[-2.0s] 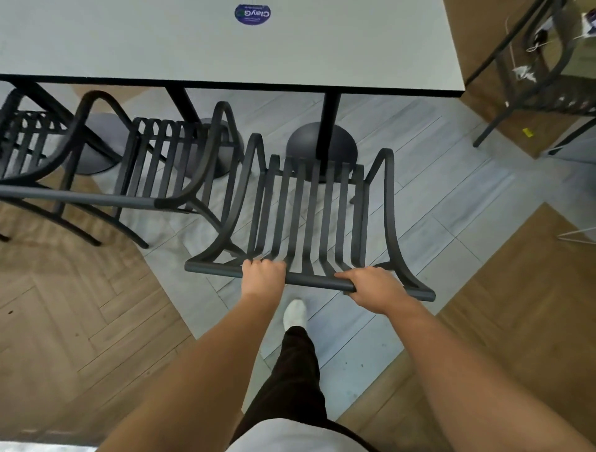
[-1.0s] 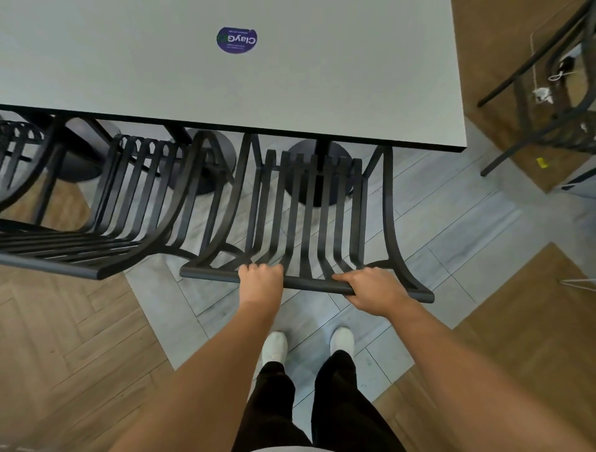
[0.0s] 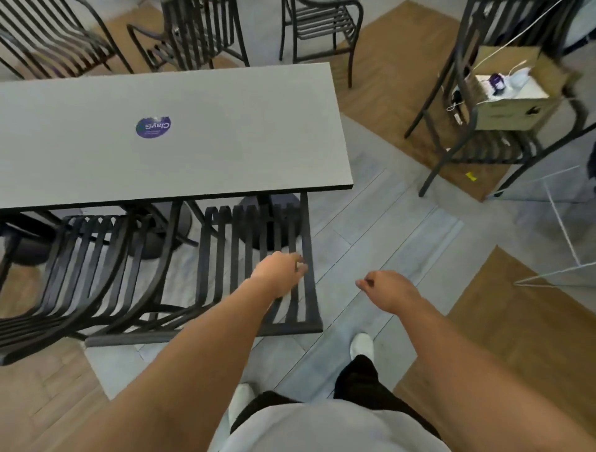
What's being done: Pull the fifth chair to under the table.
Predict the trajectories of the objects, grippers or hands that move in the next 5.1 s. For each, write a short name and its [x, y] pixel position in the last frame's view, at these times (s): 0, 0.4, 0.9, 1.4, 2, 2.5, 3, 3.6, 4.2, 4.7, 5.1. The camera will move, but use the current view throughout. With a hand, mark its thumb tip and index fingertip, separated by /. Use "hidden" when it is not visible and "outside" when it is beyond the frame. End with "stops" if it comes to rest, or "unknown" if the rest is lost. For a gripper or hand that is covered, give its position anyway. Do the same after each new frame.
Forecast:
dark grey slatted armchair: [321, 22] [321, 22] [321, 22] [321, 22] [321, 22] [321, 22] [321, 22] [321, 22] [311, 25] [311, 30] [314, 36]
left hand: [309, 263]/[304, 260] [376, 203]/[366, 205] [386, 151]/[378, 158] [373, 68]/[367, 80] [367, 30]/[362, 43] [322, 1]/[320, 12] outside outside outside outside outside
right hand: [363, 278]/[372, 286] [430, 235]/[436, 242] [417, 128]/[420, 135] [410, 88]/[413, 96] [389, 25]/[391, 34] outside/[355, 6] outside outside outside outside outside

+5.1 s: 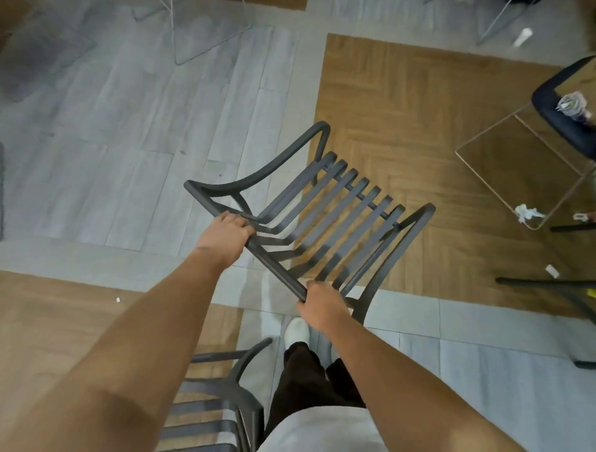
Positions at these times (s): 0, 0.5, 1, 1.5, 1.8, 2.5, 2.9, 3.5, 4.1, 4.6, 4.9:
dark grey slatted armchair: [315, 224] [318, 227] [346, 240] [375, 259] [403, 281] [449, 347] [454, 363] [445, 394] [408, 414] [391, 432] [398, 451]
left hand: [239, 237]/[251, 226] [245, 238]/[260, 232] [288, 249]/[301, 248] [336, 267]/[347, 269] [367, 286]/[376, 289] [442, 338]/[442, 346] [455, 343]/[447, 350] [464, 356]/[454, 363] [460, 364]/[445, 370] [447, 389]/[439, 392] [463, 424]/[447, 426]
right hand: [299, 299]/[306, 296] [311, 302]/[312, 301] [351, 326]/[353, 324] [392, 360]/[392, 357] [419, 395]/[417, 386] outside outside outside [372, 430]/[379, 429] [357, 438]/[364, 441] outside

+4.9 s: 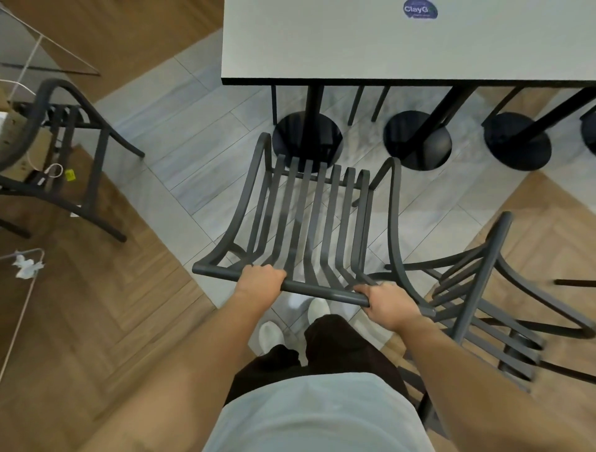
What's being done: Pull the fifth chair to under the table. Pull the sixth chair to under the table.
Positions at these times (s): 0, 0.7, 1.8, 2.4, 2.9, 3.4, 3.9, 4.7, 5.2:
dark grey slatted armchair: [309, 231] [320, 194] [329, 173] [337, 165] stops
dark grey slatted armchair: [489, 317] [489, 317] [489, 317] [480, 357] [465, 344] [462, 345] [478, 341] [501, 323] [507, 290]
left hand: [270, 274]/[279, 274] [293, 219]/[301, 219] [342, 200]/[350, 184] [447, 264]/[460, 260] [489, 286]/[511, 291] [476, 277]/[478, 283] [486, 284]/[486, 288] [509, 312]/[507, 313] [543, 308]/[539, 309]
right hand: [363, 300]/[354, 288] [381, 231]/[373, 226] [407, 203]/[417, 185] [459, 315]/[475, 316] [436, 345]/[438, 350] [437, 354]/[435, 346] [460, 374]/[456, 364] [544, 417]/[531, 402] outside/[589, 381]

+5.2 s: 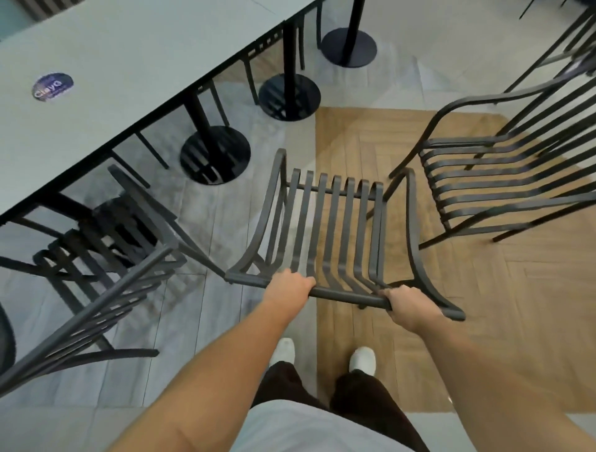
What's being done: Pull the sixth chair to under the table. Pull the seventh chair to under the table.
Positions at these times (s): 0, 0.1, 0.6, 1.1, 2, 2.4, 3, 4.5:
dark grey slatted armchair: [331, 240] [331, 229] [339, 205] [321, 179] [262, 121] [249, 98] [257, 75] outside
left hand: [301, 281]/[304, 281] [303, 277]/[307, 275] [326, 257]/[327, 254] [319, 234]/[315, 222] [278, 179]/[273, 167] [263, 164]/[259, 156] [277, 124]/[262, 136] outside/[588, 128]
right hand: [389, 304]/[380, 298] [391, 290]/[383, 286] [401, 235]/[396, 238] [383, 198]/[380, 199] [331, 133]/[329, 138] [313, 118]/[310, 123] [297, 99]/[306, 107] outside

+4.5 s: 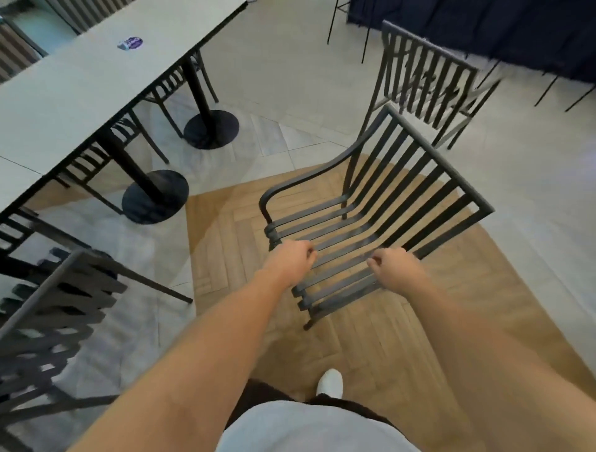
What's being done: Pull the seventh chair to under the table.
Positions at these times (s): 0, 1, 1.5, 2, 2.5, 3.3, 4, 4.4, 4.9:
dark grey slatted armchair: [363, 224] [363, 224] [363, 224] [363, 224] [348, 228] [345, 232] [327, 217] [294, 211] [257, 206]
left hand: [316, 250]/[315, 251] [448, 158]/[441, 165] [434, 146]/[429, 151] [444, 150]/[436, 155] [455, 153]/[441, 174] [452, 183]/[432, 179] [415, 205]/[406, 195] [360, 202]/[355, 194] [297, 197]/[295, 187]
right hand: [368, 259]/[371, 262] [486, 141]/[481, 148] [454, 116]/[448, 122] [443, 112]/[429, 113] [436, 132]/[415, 136] [415, 136]/[411, 137] [415, 150]/[411, 152] [375, 150]/[372, 153] [318, 142]/[317, 146]

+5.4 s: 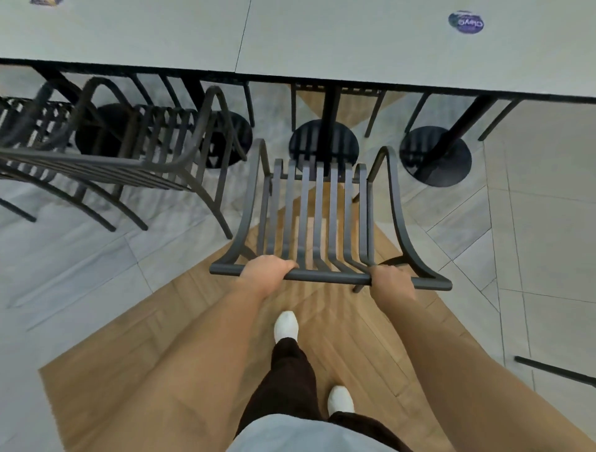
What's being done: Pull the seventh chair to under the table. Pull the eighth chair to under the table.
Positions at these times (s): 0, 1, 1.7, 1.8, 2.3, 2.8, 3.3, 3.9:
dark grey slatted armchair: [319, 224] [323, 170] [326, 160] [324, 159] [324, 159] [324, 159] [324, 159] hidden
left hand: [272, 274]/[295, 265] [289, 183]/[307, 179] [338, 161]/[334, 158] [350, 163]/[347, 162] [467, 237]/[459, 233] outside outside outside
right hand: [378, 279]/[373, 278] [372, 191]/[372, 191] [386, 166]/[386, 181] [400, 175]/[399, 186] [504, 281]/[498, 285] outside outside outside

